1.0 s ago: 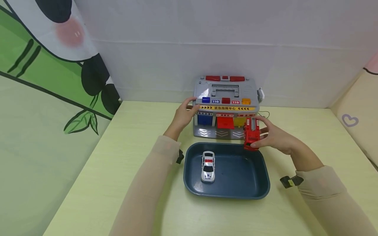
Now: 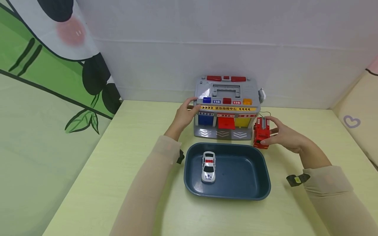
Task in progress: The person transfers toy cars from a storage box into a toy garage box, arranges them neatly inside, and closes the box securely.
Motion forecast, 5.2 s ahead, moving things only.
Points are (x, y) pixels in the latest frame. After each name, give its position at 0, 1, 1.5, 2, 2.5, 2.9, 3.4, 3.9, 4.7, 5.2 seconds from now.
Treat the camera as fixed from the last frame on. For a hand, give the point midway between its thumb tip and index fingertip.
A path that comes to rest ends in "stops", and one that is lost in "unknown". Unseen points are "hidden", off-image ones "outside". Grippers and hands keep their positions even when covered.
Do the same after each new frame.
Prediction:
red toy fire truck: (262, 133) (251, 132) (245, 133) (241, 133) (240, 133) (238, 134) (235, 135) (231, 135) (226, 137) (225, 136)
right hand: (257, 128) (246, 130) (240, 130) (236, 129) (234, 130) (233, 131) (230, 131) (227, 130) (221, 132) (219, 132)

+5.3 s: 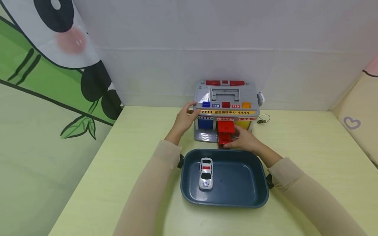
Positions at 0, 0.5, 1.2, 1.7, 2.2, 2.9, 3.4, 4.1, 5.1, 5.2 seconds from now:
right hand: (219, 135) (222, 133) (222, 136) (222, 137) (224, 136) (226, 132) (229, 123) (225, 118) stops

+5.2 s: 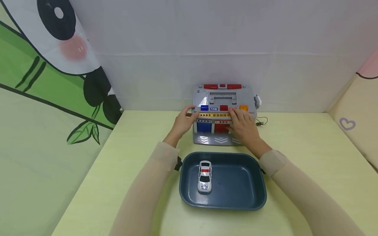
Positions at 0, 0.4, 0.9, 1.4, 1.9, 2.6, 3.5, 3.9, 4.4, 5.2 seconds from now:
left hand: (193, 109) (193, 107) (194, 106) (194, 106) (195, 106) (195, 106) (191, 118) (192, 130) (196, 147) (202, 168)
right hand: (223, 119) (228, 119) (234, 117) (242, 111) stops

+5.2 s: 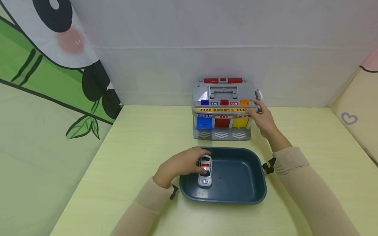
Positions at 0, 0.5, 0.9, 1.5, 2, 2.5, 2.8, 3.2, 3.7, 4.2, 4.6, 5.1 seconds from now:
white toy police car: (205, 170) (205, 171) (205, 171) (206, 173) (207, 173) (208, 174) (209, 172) (210, 171) (211, 168) (210, 163) (206, 157) (200, 147)
left hand: (203, 162) (202, 165) (203, 166) (202, 168) (202, 167) (203, 169) (205, 167) (206, 166) (208, 163) (205, 156) (201, 149) (195, 140)

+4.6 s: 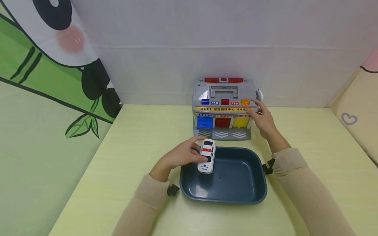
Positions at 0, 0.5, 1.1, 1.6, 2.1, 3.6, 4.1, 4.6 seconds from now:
white toy police car: (207, 156) (201, 147) (199, 141) (199, 137) (200, 137) (203, 136) stops
left hand: (202, 148) (195, 139) (193, 133) (193, 131) (194, 129) (199, 127) (195, 128) (194, 128)

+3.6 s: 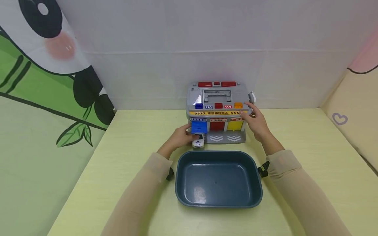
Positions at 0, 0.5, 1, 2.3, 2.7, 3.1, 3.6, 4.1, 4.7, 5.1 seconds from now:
left hand: (193, 131) (190, 132) (189, 132) (188, 127) (187, 125) (185, 125) (186, 127) (185, 125) (183, 121) (184, 110)

